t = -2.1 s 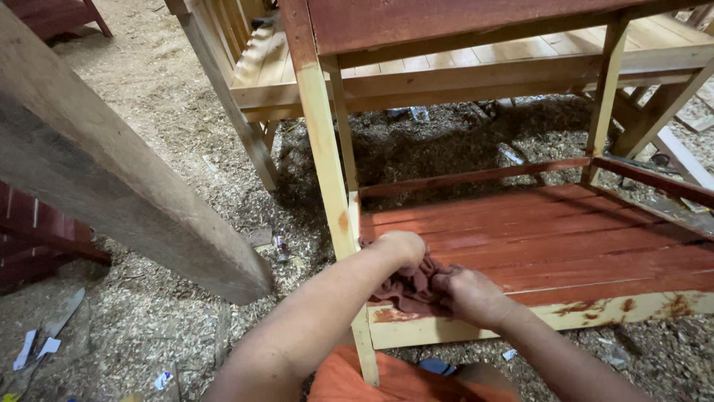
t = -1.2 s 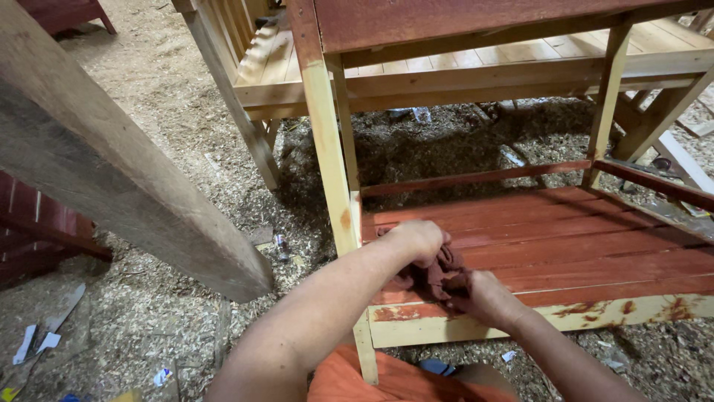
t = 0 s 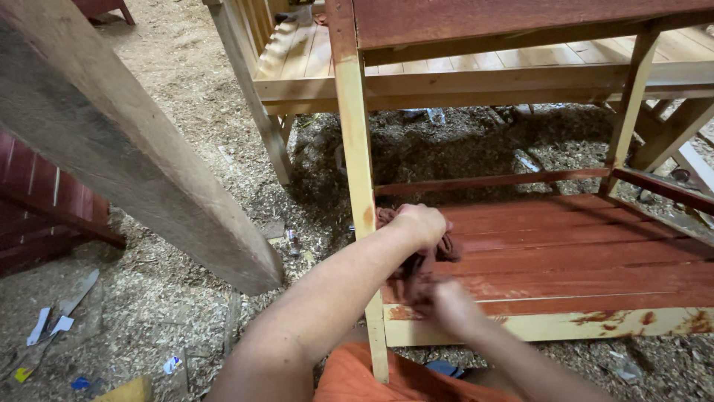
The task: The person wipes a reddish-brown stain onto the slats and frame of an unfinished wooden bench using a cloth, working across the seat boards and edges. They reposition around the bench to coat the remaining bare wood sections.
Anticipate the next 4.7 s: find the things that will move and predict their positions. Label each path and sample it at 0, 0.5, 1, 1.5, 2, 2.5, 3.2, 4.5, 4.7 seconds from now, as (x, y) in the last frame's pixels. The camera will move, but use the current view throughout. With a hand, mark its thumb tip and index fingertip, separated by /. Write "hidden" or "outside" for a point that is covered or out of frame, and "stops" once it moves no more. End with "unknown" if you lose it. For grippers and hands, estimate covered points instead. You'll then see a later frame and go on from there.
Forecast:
reddish-brown stained cloth: (419, 266) (425, 269) (413, 268) (483, 280) (423, 270) (408, 277) (512, 283) (685, 301) (681, 301)
left hand: (424, 249)/(446, 232) (416, 252)/(446, 238) (408, 257)/(428, 246) (475, 263)/(495, 257) (430, 258)/(439, 246) (413, 261)/(427, 253) (503, 266)/(516, 260) (666, 290)/(678, 282) (656, 287)/(670, 278)
right hand: (416, 309)/(412, 300) (440, 305)/(434, 301) (404, 299)/(396, 296) (519, 304)/(510, 286) (420, 295)/(418, 301) (419, 306)/(413, 303) (553, 311)/(542, 287) outside outside

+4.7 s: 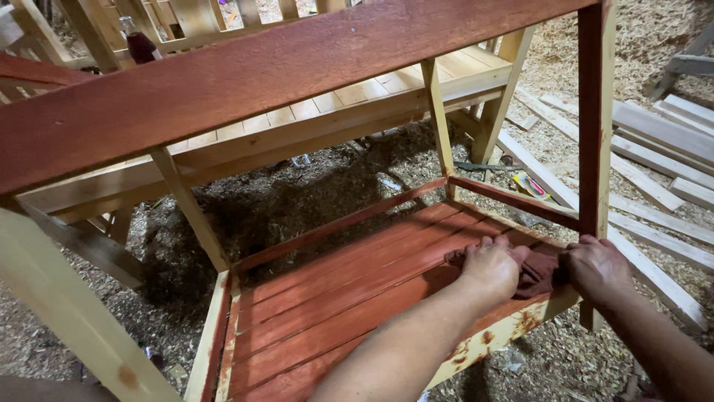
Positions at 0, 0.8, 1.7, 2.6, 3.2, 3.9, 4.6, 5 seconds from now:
reddish-brown stained cloth: (533, 271) (432, 292) (387, 278) (448, 269) (274, 362) (534, 237) (415, 281) (273, 361)
left hand: (510, 268)/(518, 256) (411, 285)/(426, 269) (382, 271)/(385, 254) (371, 227)/(368, 223) (340, 236)/(343, 229) (365, 254)/(368, 246) (359, 244)/(364, 238) (345, 248)/(350, 241)
right hand: (568, 271)/(568, 272) (480, 293)/(478, 290) (432, 283)/(436, 244) (448, 284)/(453, 256) (281, 389)/(261, 361) (526, 248)/(538, 224) (408, 293)/(413, 282) (260, 368)/(255, 358)

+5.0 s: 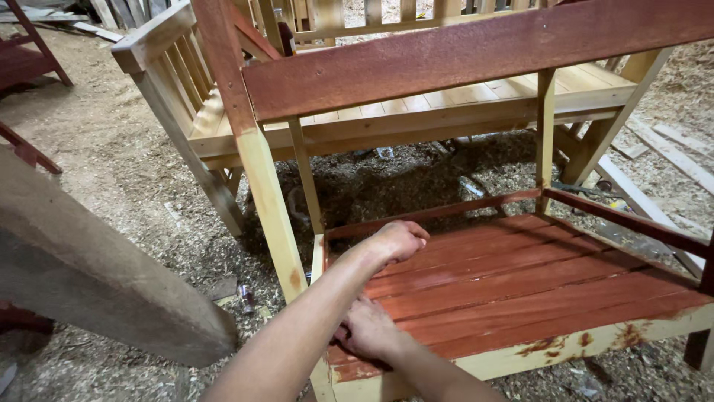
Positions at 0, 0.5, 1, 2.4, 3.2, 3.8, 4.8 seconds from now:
reddish-brown stained cloth: (344, 329) (475, 276) (608, 261) hidden (584, 257) (456, 271) (565, 274)
left hand: (424, 243)/(429, 238) (435, 252)/(439, 245) (430, 268)/(432, 265) (416, 250)/(426, 245) (423, 274)/(428, 271) (421, 243)/(425, 242) (417, 238)/(422, 234)
right hand: (332, 333)/(329, 323) (471, 286)/(483, 274) (599, 255)/(604, 249) (346, 318)/(337, 304) (567, 251)/(581, 247) (452, 281)/(455, 270) (580, 284)/(582, 287)

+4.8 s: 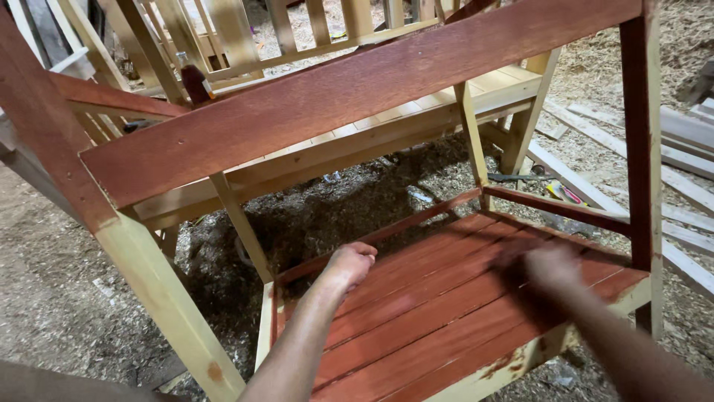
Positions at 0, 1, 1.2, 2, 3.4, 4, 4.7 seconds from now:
reddish-brown stained cloth: (518, 261) (301, 376) (331, 372) (574, 261) (613, 284) (622, 280) (639, 314)
left hand: (371, 259)/(375, 253) (343, 246)/(346, 240) (339, 246)/(343, 239) (404, 250)/(405, 244) (465, 265)/(466, 260) stops
right hand: (532, 268)/(536, 270) outside/(297, 393) (346, 399)/(333, 378) (572, 293)/(585, 255) (611, 281)/(612, 283) (612, 271)/(626, 278) (629, 305)/(657, 305)

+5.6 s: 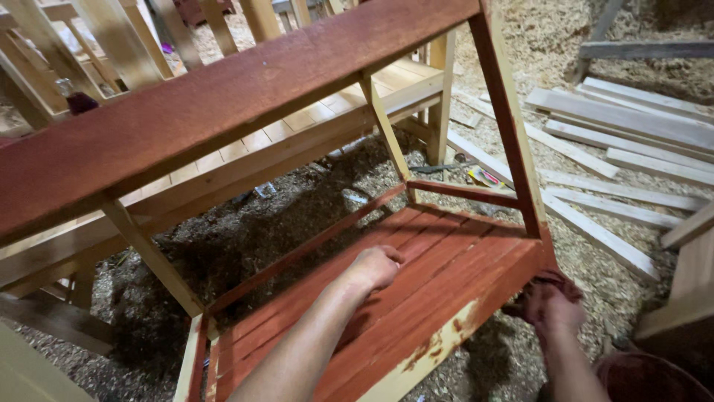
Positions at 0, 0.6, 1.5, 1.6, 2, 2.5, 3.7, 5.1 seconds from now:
reddish-brown stained cloth: (547, 290) (542, 292) (542, 292) (540, 293) (547, 327) (545, 298) (462, 306) (522, 9)
left hand: (398, 264)/(401, 259) (406, 268)/(410, 262) (395, 268)/(401, 264) (405, 270)/(411, 265) (402, 274)/(408, 269) (421, 272)/(429, 265) (385, 261)/(391, 253) (397, 260)/(406, 252)
right hand: (547, 275)/(543, 270) (544, 274)/(542, 263) (536, 272)/(552, 274) (535, 271)/(551, 273) (546, 305)/(554, 303) (552, 284)/(563, 281) (462, 334)/(468, 303) outside

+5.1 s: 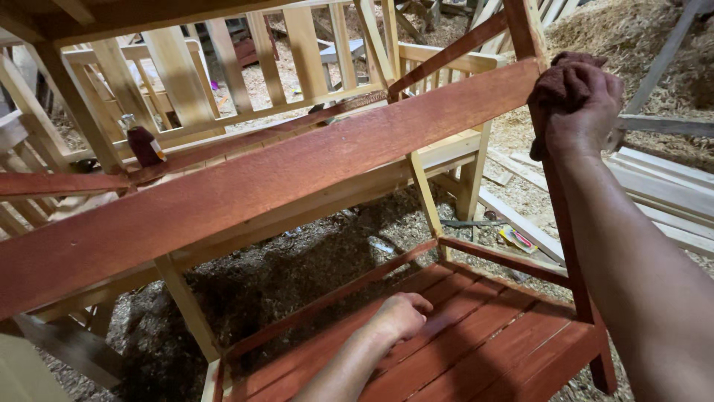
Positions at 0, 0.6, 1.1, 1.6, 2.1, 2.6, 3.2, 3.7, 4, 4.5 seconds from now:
reddish-brown stained cloth: (563, 87) (574, 236) (554, 143) (582, 299) (582, 312) (591, 258) (566, 320) (502, 364) (570, 319) (539, 321)
left hand: (422, 318)/(431, 309) (421, 323)/(431, 312) (416, 325)/(428, 314) (409, 335)/(429, 319) (399, 322)/(416, 312) (408, 325)/(428, 312) (409, 327)/(431, 315) (380, 332)/(396, 318) (383, 336)/(402, 322) (392, 335)/(412, 322)
right hand: (592, 71)/(595, 70) (548, 253)/(557, 242) (549, 171)/(519, 150) (586, 334)/(554, 299) (582, 311)/(580, 295) (590, 267)/(599, 247) (571, 325)/(575, 305) (513, 393)/(515, 360) (579, 321)/(576, 307) (548, 345)/(548, 321)

